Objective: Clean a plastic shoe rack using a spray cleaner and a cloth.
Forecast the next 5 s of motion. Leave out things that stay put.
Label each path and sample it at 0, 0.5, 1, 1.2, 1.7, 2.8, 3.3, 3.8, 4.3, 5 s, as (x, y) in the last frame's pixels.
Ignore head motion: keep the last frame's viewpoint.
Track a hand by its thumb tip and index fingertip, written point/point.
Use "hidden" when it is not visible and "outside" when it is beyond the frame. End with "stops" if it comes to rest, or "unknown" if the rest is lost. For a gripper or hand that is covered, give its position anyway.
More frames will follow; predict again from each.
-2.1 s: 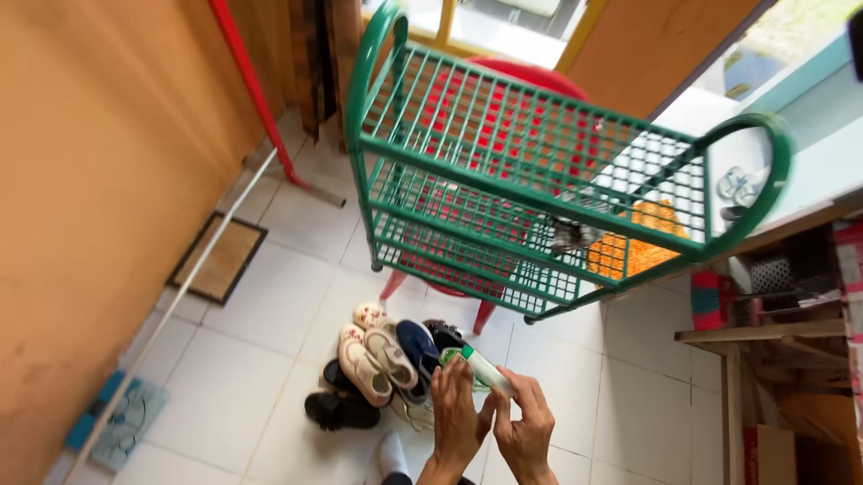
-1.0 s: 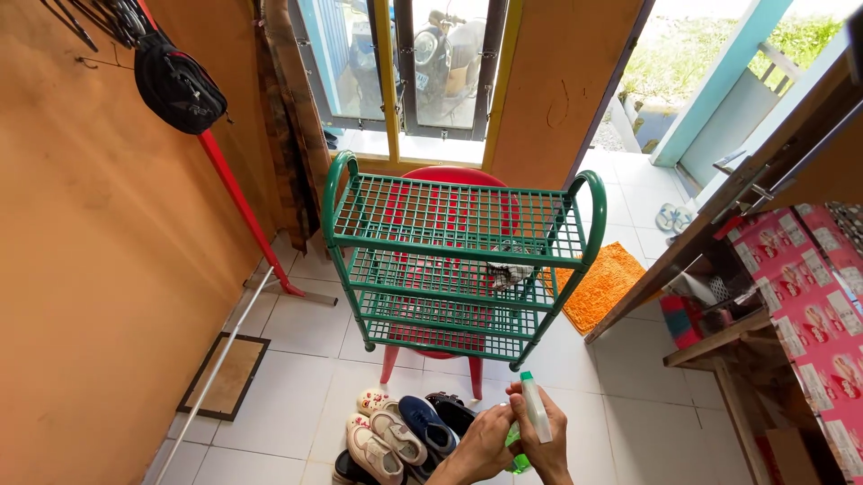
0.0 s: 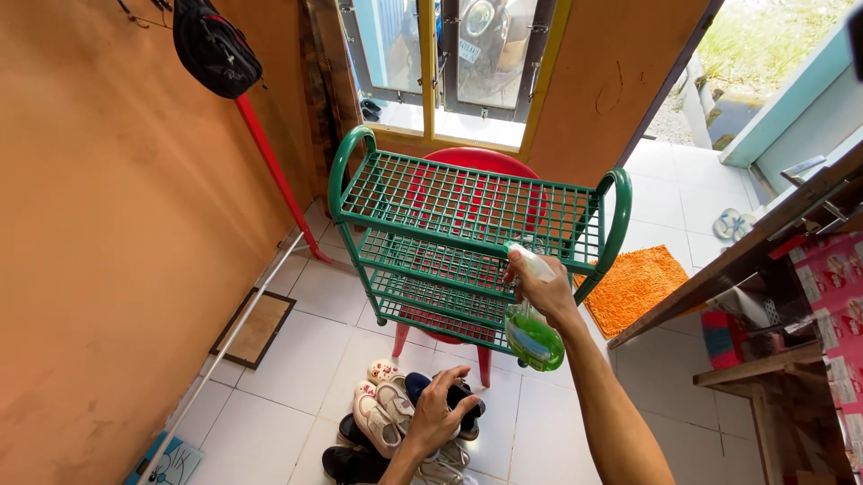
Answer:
green spray bottle: (533, 321) (576, 353) (564, 383) (522, 387) (495, 394) (489, 418) (529, 430) (504, 436) (508, 434) (487, 426)
left hand: (477, 398)/(466, 369) (465, 402)/(459, 372) (459, 400)/(458, 371) (450, 392)/(447, 364) (444, 389)/(438, 361) (443, 389)/(438, 363) (445, 392)/(440, 367) (443, 393)/(438, 369) stops
right hand: (512, 254)/(508, 277) (568, 279)/(562, 299) (569, 315)/(566, 321) (517, 326)/(514, 330) (482, 332)/(482, 341) (471, 362)/(473, 371) (524, 365)/(522, 383) (485, 377)/(489, 396) (493, 370)/(498, 392) (469, 374)/(472, 385)

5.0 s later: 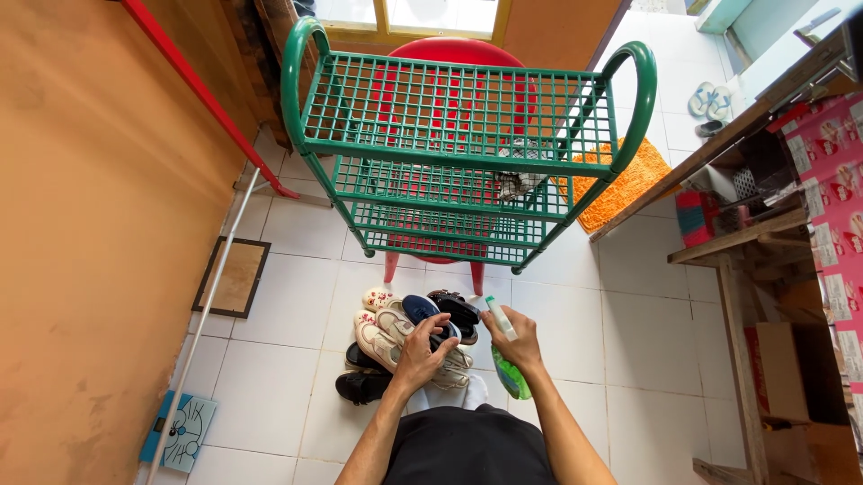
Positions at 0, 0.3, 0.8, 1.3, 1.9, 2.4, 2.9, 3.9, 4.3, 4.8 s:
green spray bottle: (508, 360) (497, 346) (546, 266) (569, 280) (568, 322) (573, 316) (550, 301) (517, 323) stops
white checkered cloth: (519, 170) (519, 170) (519, 170) (519, 170) (527, 165) (521, 165) (517, 206) (459, 219) stops
left hand: (458, 341)/(448, 315) (454, 341)/(445, 315) (452, 340)/(441, 315) (461, 329)/(448, 301) (526, 212)/(528, 194) (519, 205)/(525, 181) (502, 218)/(492, 203) (462, 240)/(442, 194) stops
right hand: (483, 312)/(487, 321) (472, 303)/(473, 306) (562, 206)/(552, 216) (582, 218)/(575, 224) (586, 272)/(573, 274) (586, 267)/(571, 272) (555, 250)/(544, 258) (494, 268)/(490, 281) (496, 279)/(496, 293) (505, 275)/(498, 280)

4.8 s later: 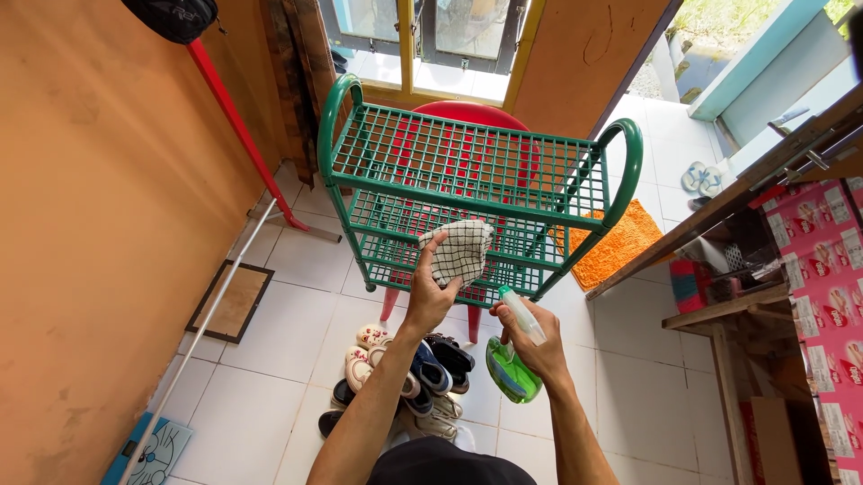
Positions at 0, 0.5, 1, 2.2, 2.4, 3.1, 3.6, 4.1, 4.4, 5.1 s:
green spray bottle: (512, 358) (511, 348) (497, 335) (467, 326) (464, 327) (460, 330) (452, 328) (443, 322) (439, 320) (421, 301)
white checkered cloth: (460, 251) (448, 258) (438, 272) (405, 292) (404, 298) (398, 313) (393, 320) (374, 324) (368, 328) (346, 326)
left hand: (461, 279)/(445, 233) (453, 284)/(434, 241) (445, 297)/(424, 257) (418, 313)/(394, 284) (415, 318)/(393, 291) (411, 331)/(388, 307) (405, 337)/(384, 317) (392, 346)/(370, 331) (389, 352)/(366, 340) (377, 352)/(357, 345)
right hand: (499, 308)/(493, 314) (505, 304)/(513, 299) (492, 305)/(500, 293) (471, 311)/(477, 299) (467, 314)/(474, 302) (462, 320)/(467, 309) (455, 317)/(461, 306) (447, 314)/(453, 306) (443, 315)/(449, 306) (427, 298)/(430, 287)

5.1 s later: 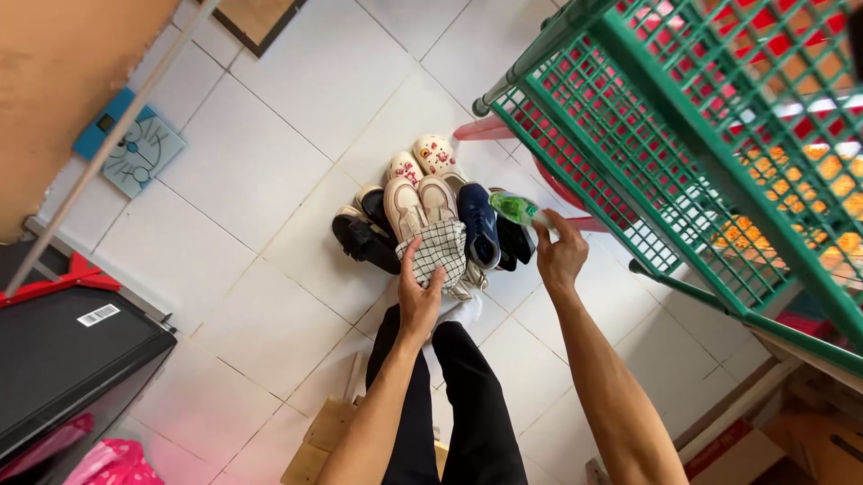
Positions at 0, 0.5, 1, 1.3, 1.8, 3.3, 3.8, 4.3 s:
green spray bottle: (519, 210) (514, 176) (508, 154) (504, 158) (477, 184) stops
white checkered cloth: (437, 253) (434, 226) (437, 212) (437, 215) (446, 221) (522, 305) (574, 358) (600, 404)
left hand: (442, 268)/(423, 237) (439, 237)/(422, 213) (442, 224)/(424, 200) (444, 229)/(427, 205) (451, 235)/(434, 211) (534, 374)/(497, 259) (553, 402)/(557, 298) (619, 410)/(650, 378)
right hand: (534, 222)/(547, 211) (529, 180)/(532, 172) (521, 163)/(522, 152) (518, 164)/(521, 152) (503, 172)/(505, 163) (541, 300)/(535, 279) (584, 365)/(584, 339) (609, 411)/(635, 374)

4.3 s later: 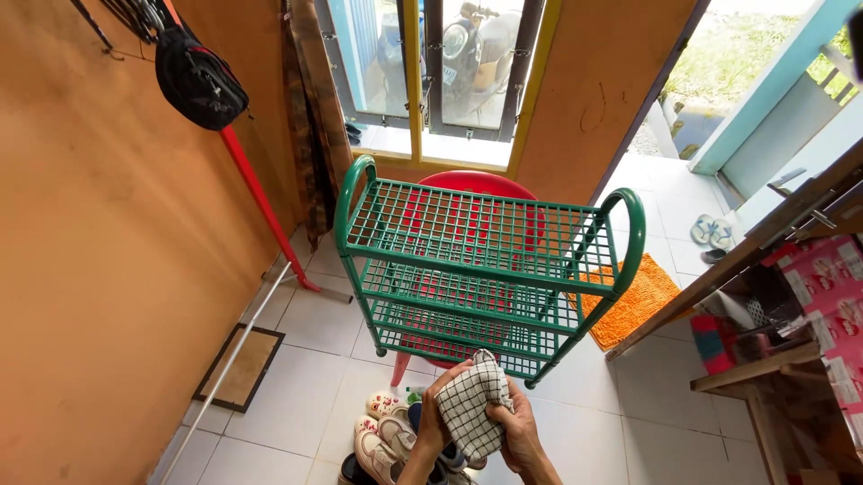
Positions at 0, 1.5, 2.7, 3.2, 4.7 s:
white checkered cloth: (473, 404) (507, 380) (547, 257) (560, 236) (545, 244)
left hand: (474, 394)/(470, 364) (493, 374)/(485, 362) (413, 261)/(399, 234) (417, 267)/(397, 238) (422, 269)/(397, 232)
right hand: (488, 408)/(485, 376) (526, 382)/(510, 368) (552, 269)/(563, 246) (568, 256)/(574, 223) (543, 259)/(539, 239)

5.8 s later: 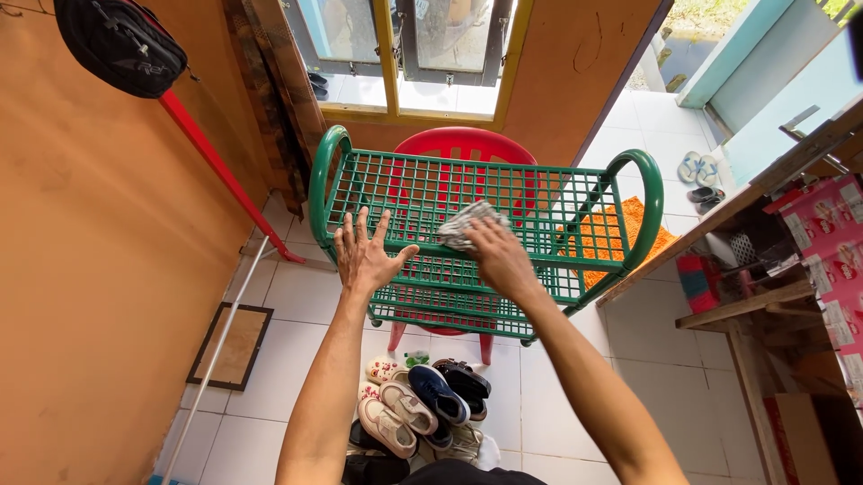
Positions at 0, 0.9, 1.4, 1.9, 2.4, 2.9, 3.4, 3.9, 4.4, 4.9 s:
white checkered cloth: (472, 225) (448, 205) (500, 179) (592, 193) (487, 225) (549, 238) (539, 237) (486, 238) (570, 223) (499, 216)
right hand: (472, 247)/(466, 229) (429, 232)/(431, 208) (490, 196)/(486, 180) (589, 207)/(583, 186) (475, 247)/(469, 230) (540, 258)/(532, 240) (524, 254)/(527, 235) (481, 264)/(472, 245) (560, 240)/(564, 221) (488, 231)/(487, 215)

